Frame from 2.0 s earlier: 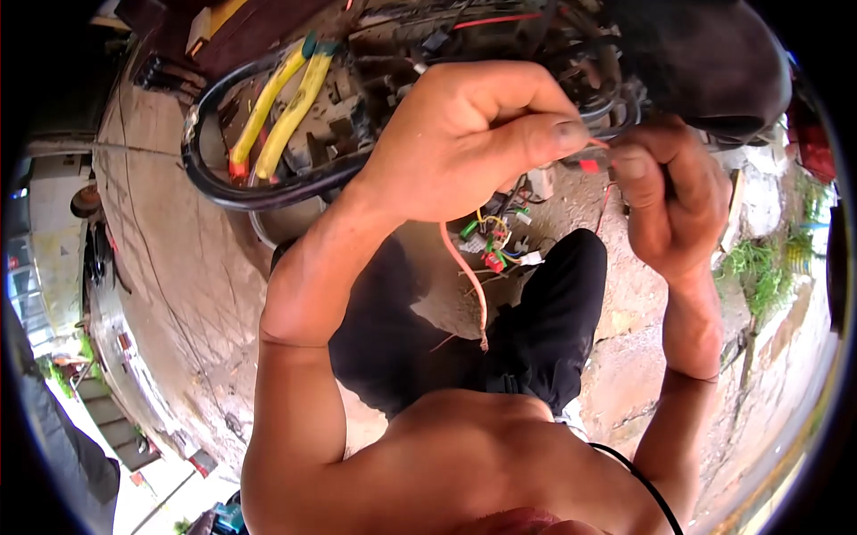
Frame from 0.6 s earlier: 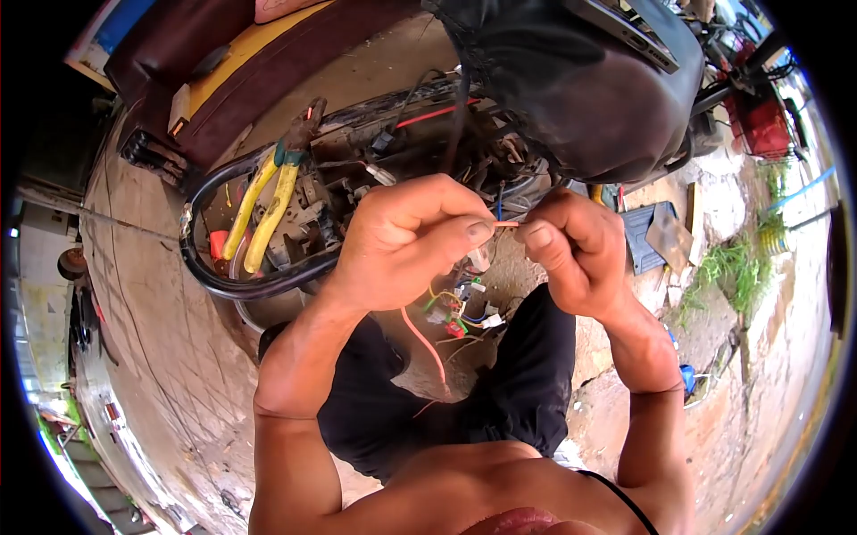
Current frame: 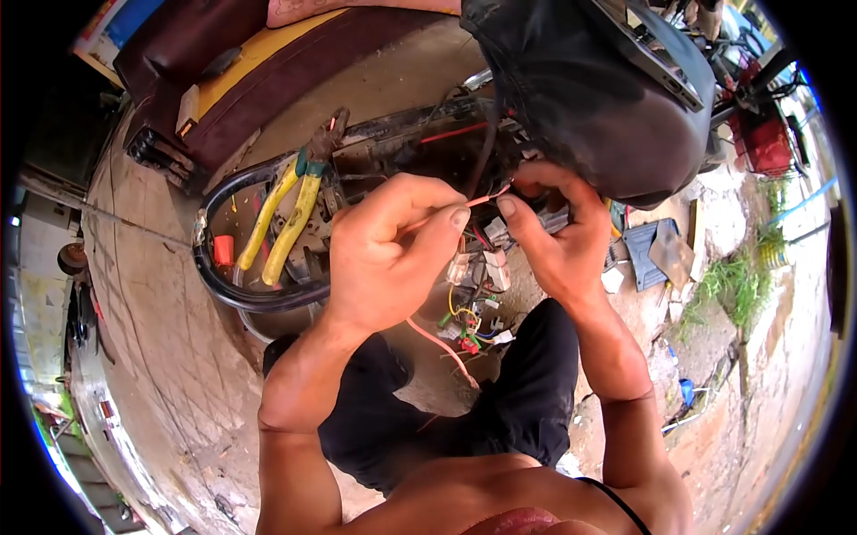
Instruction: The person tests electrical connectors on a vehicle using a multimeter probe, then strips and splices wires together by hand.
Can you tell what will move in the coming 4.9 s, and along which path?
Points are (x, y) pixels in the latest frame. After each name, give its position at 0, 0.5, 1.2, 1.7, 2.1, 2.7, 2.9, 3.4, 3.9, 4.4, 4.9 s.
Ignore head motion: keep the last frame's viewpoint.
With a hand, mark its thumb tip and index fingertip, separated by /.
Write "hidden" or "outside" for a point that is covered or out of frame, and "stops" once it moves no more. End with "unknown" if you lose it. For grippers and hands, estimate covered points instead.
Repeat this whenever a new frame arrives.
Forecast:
pinkish-orange wire: (411, 324) (418, 315) (431, 310) (431, 309) (427, 311) (415, 320) (418, 321) (454, 283) (453, 280) (468, 280) (456, 280)
left hand: (456, 214)/(455, 205) (461, 212)/(460, 209) (468, 212)/(461, 209) (465, 203)/(460, 206) (465, 204)/(458, 209) (464, 211)/(458, 221) (472, 206)/(472, 220) (480, 223)/(491, 215) (474, 230)/(476, 225) (477, 223)/(481, 217) (470, 221)/(471, 212)
right hand: (505, 203)/(523, 175) (504, 199)/(497, 188) (508, 203)/(500, 194) (506, 203)/(500, 193) (506, 207)/(502, 192) (508, 225)/(512, 199) (516, 217)/(514, 211) (521, 216)/(517, 215) (516, 221)/(509, 219) (519, 206)/(509, 211) (520, 197)/(508, 201)

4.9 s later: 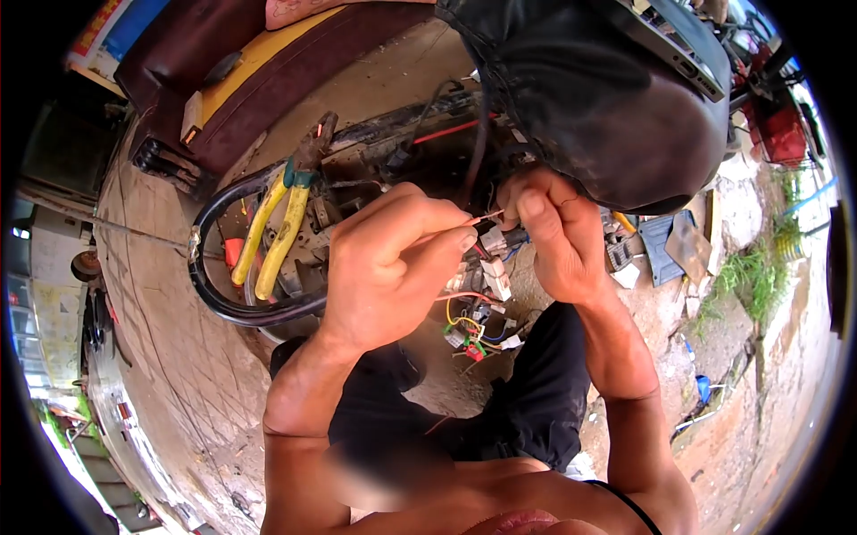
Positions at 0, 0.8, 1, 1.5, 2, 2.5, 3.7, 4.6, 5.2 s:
pinkish-orange wire: (447, 297) (437, 303) (435, 302) (447, 301) (451, 298) (452, 299) (440, 306) (440, 316) (445, 321)
left hand: (461, 233)/(460, 224) (454, 223)/(453, 219) (446, 220)/(451, 216) (455, 221)/(454, 224) (461, 215)/(455, 220) (460, 220)/(455, 221) (451, 216)/(456, 204) (455, 220)/(461, 211) (466, 221)/(470, 213)
right hand: (516, 203)/(505, 206) (476, 206)/(486, 184) (475, 206)/(483, 177) (490, 208)/(500, 189) (486, 214)/(503, 205) (486, 213)/(495, 209) (484, 219)/(489, 209) (479, 230)/(485, 216) (503, 220)/(502, 201)

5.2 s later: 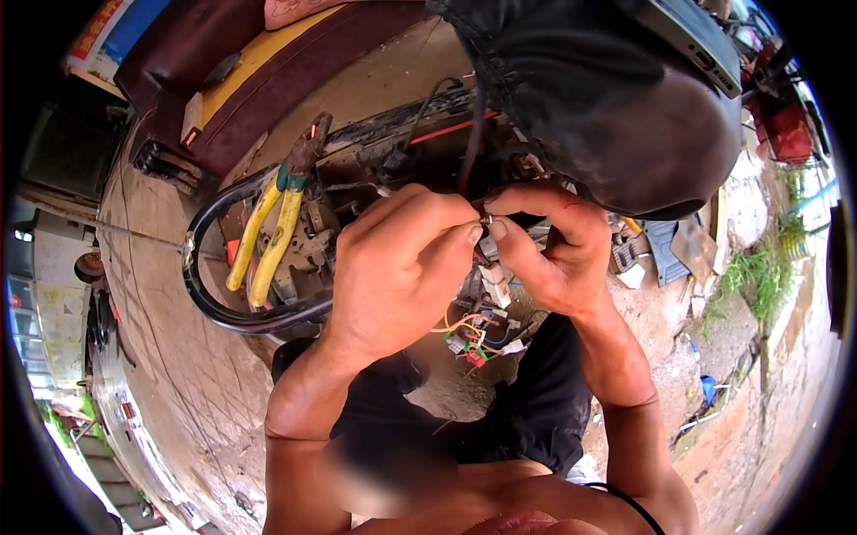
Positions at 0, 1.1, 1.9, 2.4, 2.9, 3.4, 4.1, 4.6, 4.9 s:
pinkish-orange wire: (441, 330) (454, 334) (458, 331) (452, 334) (448, 339) (430, 331) (417, 340) (424, 334) (430, 318)
left hand: (463, 226)/(467, 217) (468, 235)/(477, 223) (472, 236)/(478, 225) (466, 233)/(468, 220) (458, 236)/(465, 227) (454, 225)/(453, 209) (465, 237)/(463, 238) (463, 211)/(458, 236) (468, 221)/(470, 228)
right hand: (503, 224)/(501, 204) (503, 236)/(507, 232) (519, 232)/(512, 231) (499, 239)/(513, 224) (489, 253)/(483, 232) (488, 221)/(474, 206) (490, 244)/(492, 231) (487, 235)/(492, 221) (495, 235)/(495, 223)

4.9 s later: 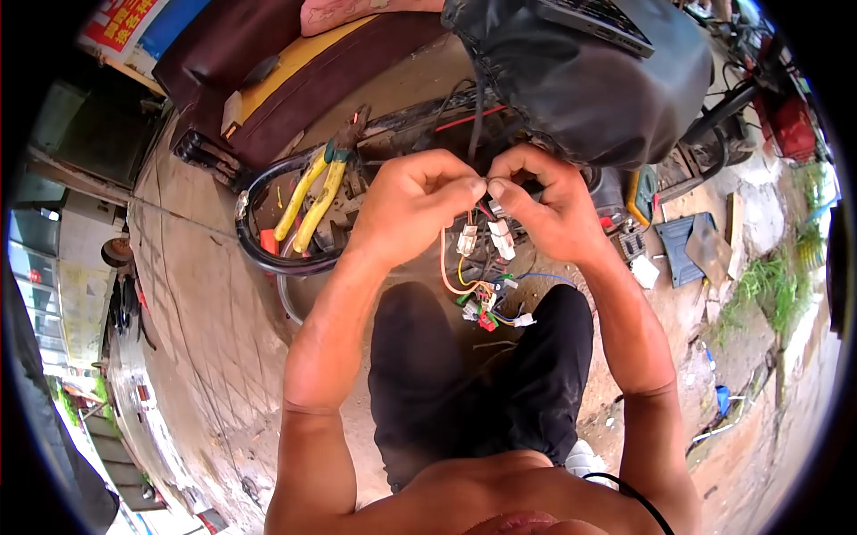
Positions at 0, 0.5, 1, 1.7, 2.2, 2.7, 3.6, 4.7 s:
pinkish-orange wire: (443, 257) (455, 275) (433, 268) (393, 282) (395, 273) (390, 260) (398, 269) (395, 272)
left hand: (475, 178)/(477, 187) (463, 185)/(465, 177) (466, 178)/(462, 175) (467, 182)/(474, 165) (472, 179)/(468, 169) (468, 158)/(461, 187) (453, 204)/(450, 190) (455, 200)/(454, 192)
right hand: (495, 189)/(497, 182) (490, 178)/(491, 177) (485, 183)/(487, 182) (493, 183)/(488, 179) (487, 183)/(486, 177) (485, 185)/(484, 176) (587, 220)/(560, 208) (576, 285)/(565, 281)

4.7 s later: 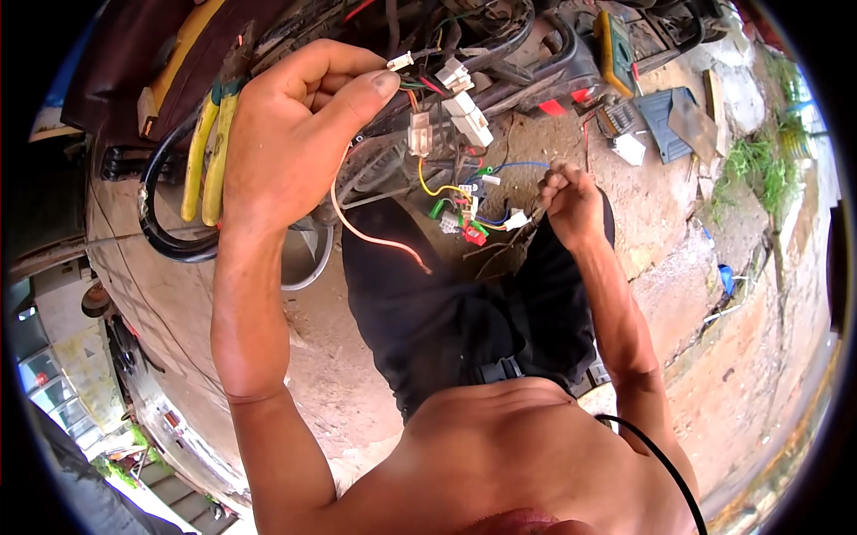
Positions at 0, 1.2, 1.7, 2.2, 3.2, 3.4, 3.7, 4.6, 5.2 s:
pinkish-orange wire: (335, 205) (331, 185) (337, 194) (326, 178) stops
blue wire: (522, 165) (524, 159) (559, 171) (504, 250) (568, 301) (555, 306) (506, 364) (522, 363) (568, 309)
left hand: (385, 80)/(382, 73) (385, 78)/(379, 68) (387, 80)/(385, 69) (455, 259)/(437, 184) (285, 286)/(286, 285) (354, 291)/(347, 261) (449, 280)/(473, 266) (435, 259)/(452, 240) (464, 274)/(453, 279)
right hand: (567, 169)/(554, 167) (553, 149)/(545, 148) (558, 143)/(564, 130) (515, 236)/(521, 209) (600, 275)/(601, 279) (581, 264)/(576, 275) (539, 309)/(543, 306) (534, 312)/(544, 305) (499, 285)/(513, 269)

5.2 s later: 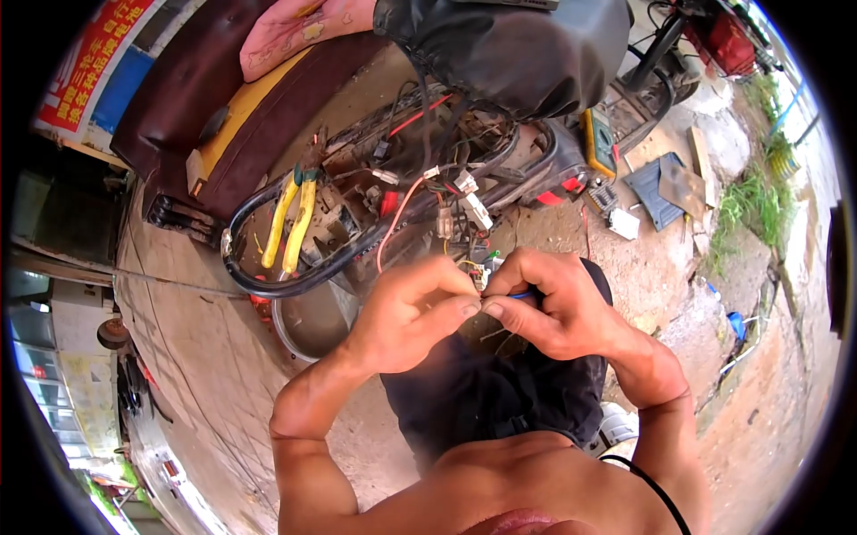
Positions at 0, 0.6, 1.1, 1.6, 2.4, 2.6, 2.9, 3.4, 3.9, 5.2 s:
blue wire: (522, 296) (524, 293) (527, 295) (531, 279) (501, 287) (495, 279) (495, 272) (534, 280) (542, 258) (527, 245)
left hand: (472, 302)/(465, 308) (480, 280)/(467, 303) (477, 301)/(474, 294) (479, 269)/(477, 297) (485, 288)/(491, 274) (480, 279)/(481, 264) (469, 270)/(468, 265) (478, 270)/(477, 265) (485, 143)/(480, 118) (468, 143)/(471, 141)
right hand: (493, 306)/(501, 297) (497, 301)/(500, 293) (500, 304)/(507, 296) (504, 287)/(509, 276) (510, 269)/(510, 302) (506, 262)/(506, 296) (502, 272)/(505, 283) (504, 285)/(509, 278) (525, 168)/(523, 179) (486, 142)/(486, 153)

